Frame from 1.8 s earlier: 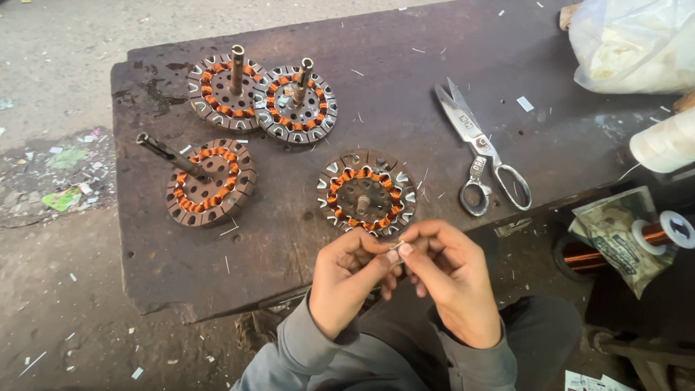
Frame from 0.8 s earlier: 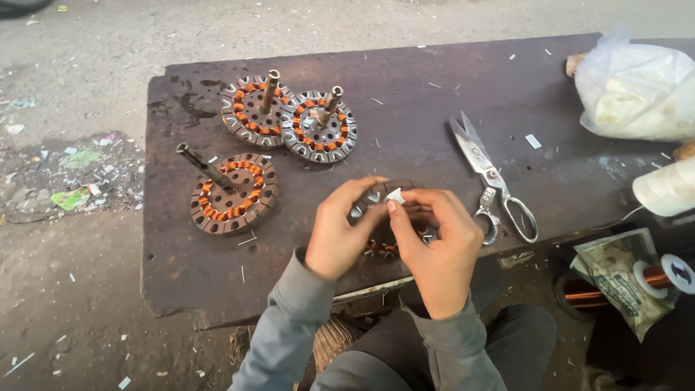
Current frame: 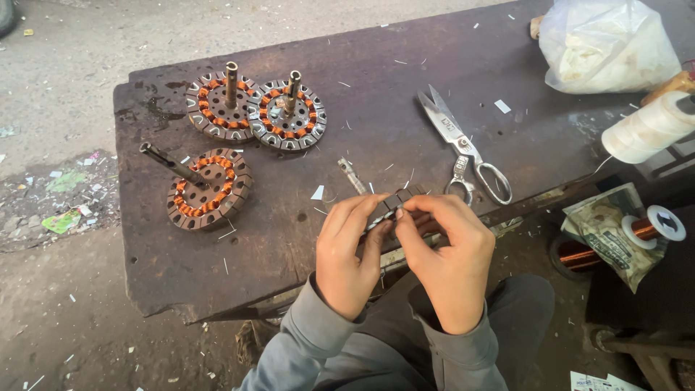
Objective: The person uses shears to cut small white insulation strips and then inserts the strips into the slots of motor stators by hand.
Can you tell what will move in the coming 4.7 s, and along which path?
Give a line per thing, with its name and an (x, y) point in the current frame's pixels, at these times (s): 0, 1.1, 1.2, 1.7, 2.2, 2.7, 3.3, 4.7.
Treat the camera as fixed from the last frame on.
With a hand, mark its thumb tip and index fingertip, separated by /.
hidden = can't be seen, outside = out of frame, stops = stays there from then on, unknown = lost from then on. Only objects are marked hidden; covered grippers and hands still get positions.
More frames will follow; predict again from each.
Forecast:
copper-wound motor stator with shaft: (393, 215) (402, 220) (398, 220) (383, 223) (384, 226) (383, 239) (380, 242) (381, 236)
small white insulation strip: (395, 212) (415, 213) (408, 214) (387, 223) (389, 230) (388, 233) (387, 243) hidden
left hand: (384, 225)/(381, 195) (388, 231)/(392, 201) (393, 229)/(387, 198) (378, 232)/(372, 203) (382, 234)/(376, 209) (382, 252)/(376, 226) (380, 264)/(376, 234) (364, 247)/(382, 220)
right hand: (403, 214)/(410, 202) (402, 234)/(421, 219) (415, 229)/(434, 206) (389, 229)/(397, 195) (389, 231)/(398, 209) (394, 241)/(404, 222) (386, 250)/(401, 234) (384, 236)/(401, 224)

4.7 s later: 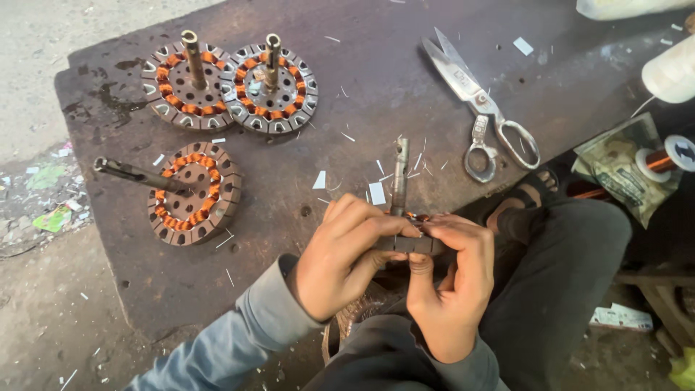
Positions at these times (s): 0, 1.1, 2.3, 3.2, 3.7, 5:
copper-wound motor stator with shaft: (404, 238) (385, 182) stops
large steel shears: (481, 101) (481, 101) (525, 135) (513, 129) (523, 132) (526, 134)
left hand: (386, 255)/(407, 226) (380, 163)/(378, 137) outside (593, 18)/(599, 7) (601, 11)/(614, 4) (603, 25)/(611, 20)
right hand: (410, 242)/(431, 227) (482, 133)/(481, 122) (541, 174)/(550, 146) (533, 179)/(545, 163) (532, 182)/(554, 167) (533, 186)/(555, 168)

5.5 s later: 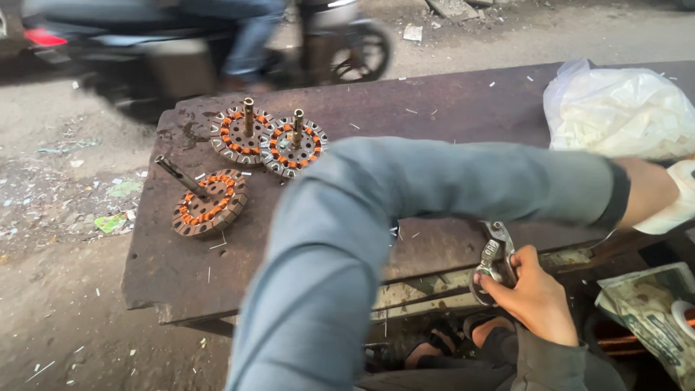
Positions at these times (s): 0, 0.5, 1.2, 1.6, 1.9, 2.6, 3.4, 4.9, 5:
large steel shears: (497, 228) (455, 312) (279, 334) (275, 338) (277, 337) (276, 345) (278, 347) (302, 319) (296, 319)
small white insulation strip: hidden (285, 282) (204, 259) (214, 268) (220, 269) (234, 281) (236, 290) (206, 269) (200, 271)
left hand: (634, 229)/(637, 217) (296, 291)/(306, 267) (202, 267)/(205, 249) (215, 273)/(215, 260) (219, 276)/(220, 264) (225, 287)/(222, 279) (230, 296)/(227, 289) (210, 275)/(212, 259) (211, 275)/(207, 259)
right hand: (481, 279)/(514, 270) (429, 372)/(407, 360) (264, 387)/(278, 379) (258, 374)/(279, 374) (262, 370)/(282, 370) (259, 376)/(281, 370) (274, 371)/(287, 373) (280, 357)/(297, 365) (277, 361)/(295, 366)

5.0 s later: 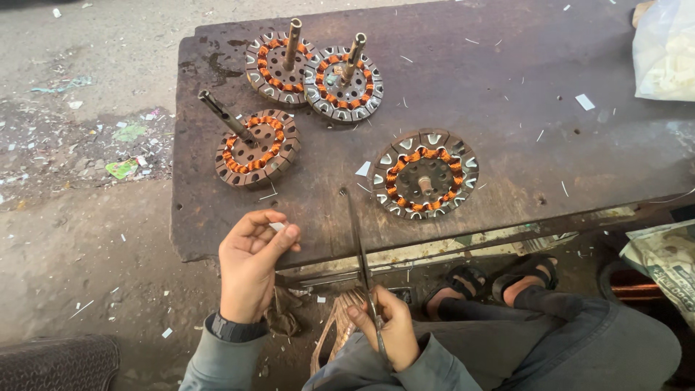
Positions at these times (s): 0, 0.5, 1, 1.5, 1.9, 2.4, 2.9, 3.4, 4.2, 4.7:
large steel shears: (364, 272) (359, 281) (335, 290) (342, 296) (342, 300) (344, 298) (345, 293) (340, 290) (344, 298) (343, 296)
small white insulation strip: (278, 227) (279, 222) (291, 217) (305, 224) (310, 227) (309, 231) (292, 224) (295, 224) (315, 229) (315, 232)
left hand: (290, 232)/(283, 214) (289, 227)/(287, 215) (290, 220)/(289, 203) (306, 229)/(305, 211) (309, 230)/(308, 213) (308, 234)/(307, 221) (283, 224)/(287, 208) (297, 229)/(295, 213) (311, 230)/(301, 219) (310, 232)/(301, 222)
right hand: (350, 311)/(366, 315) (349, 320)/(355, 313) (348, 344)/(344, 325) (339, 346)/(357, 339) (339, 342)/(341, 330) (334, 339)/(344, 335) (343, 337)/(343, 324) (339, 338)/(340, 324) (334, 344)/(356, 336) (334, 340)/(353, 340)

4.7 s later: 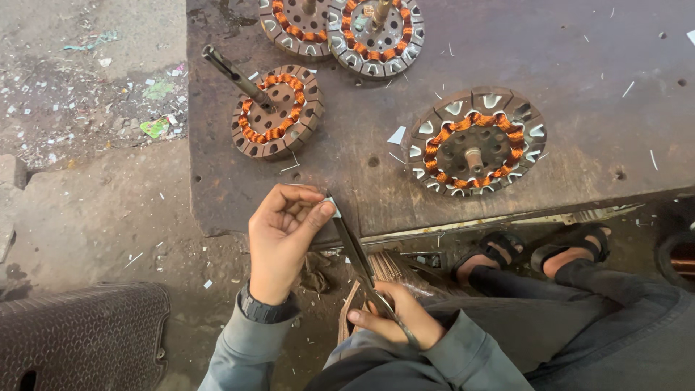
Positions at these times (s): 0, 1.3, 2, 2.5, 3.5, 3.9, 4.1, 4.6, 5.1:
copper-wound motor stator with shaft: (476, 143) (476, 143) (476, 143) (476, 143) (476, 143) (472, 147) (474, 149) (461, 150) (461, 146)
large steel shears: (364, 274) (614, 156) (575, 105) stops
small white insulation strip: (331, 207) (323, 194) (430, 207) (523, 210) (475, 203) (511, 126) (507, 117) (488, 111) hidden
left hand: (325, 208)/(315, 197) (312, 208)/(304, 194) (417, 217)/(419, 203) (516, 218)/(508, 201) (467, 200)/(465, 188) (500, 131)/(514, 85) (489, 135)/(494, 92) (470, 135)/(471, 91) (469, 132)/(468, 89)
right hand: (354, 317)/(374, 317) (561, 199)/(611, 232) (531, 190)/(538, 183) (526, 229)/(528, 209) (480, 214)/(494, 187) (510, 139)/(519, 131) (506, 127)/(516, 121) (489, 123)/(502, 115) (480, 119)/(492, 115)

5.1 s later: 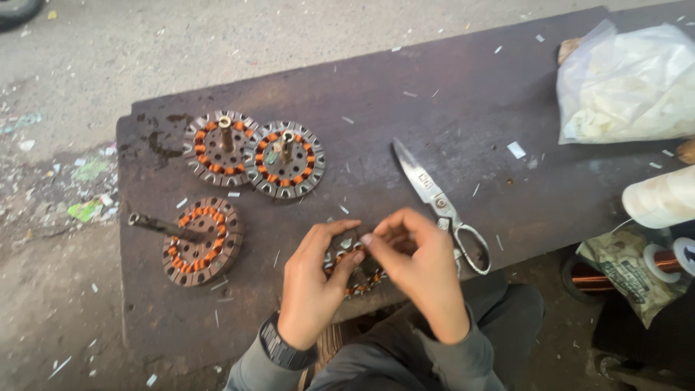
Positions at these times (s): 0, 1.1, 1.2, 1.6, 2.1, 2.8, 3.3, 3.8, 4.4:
copper-wound motor stator with shaft: (356, 262) (349, 268) (349, 267) (349, 268) (341, 265) (342, 269) (357, 281) (365, 309) (365, 306)
left hand: (359, 254)/(353, 223) (350, 249)/(339, 231) (350, 248)/(340, 229) (346, 252)/(339, 233) (337, 247)/(329, 233) (337, 248)/(332, 234) (357, 277)/(347, 253) (341, 300)/(350, 263) (376, 291)/(365, 275)
right hand: (368, 238)/(377, 234) (370, 246)/(373, 228) (369, 245)/(371, 226) (368, 249)/(369, 228) (353, 246)/(353, 229) (354, 247)/(359, 235) (368, 270)/(372, 249) (390, 318)/(398, 297) (427, 368)/(448, 325)

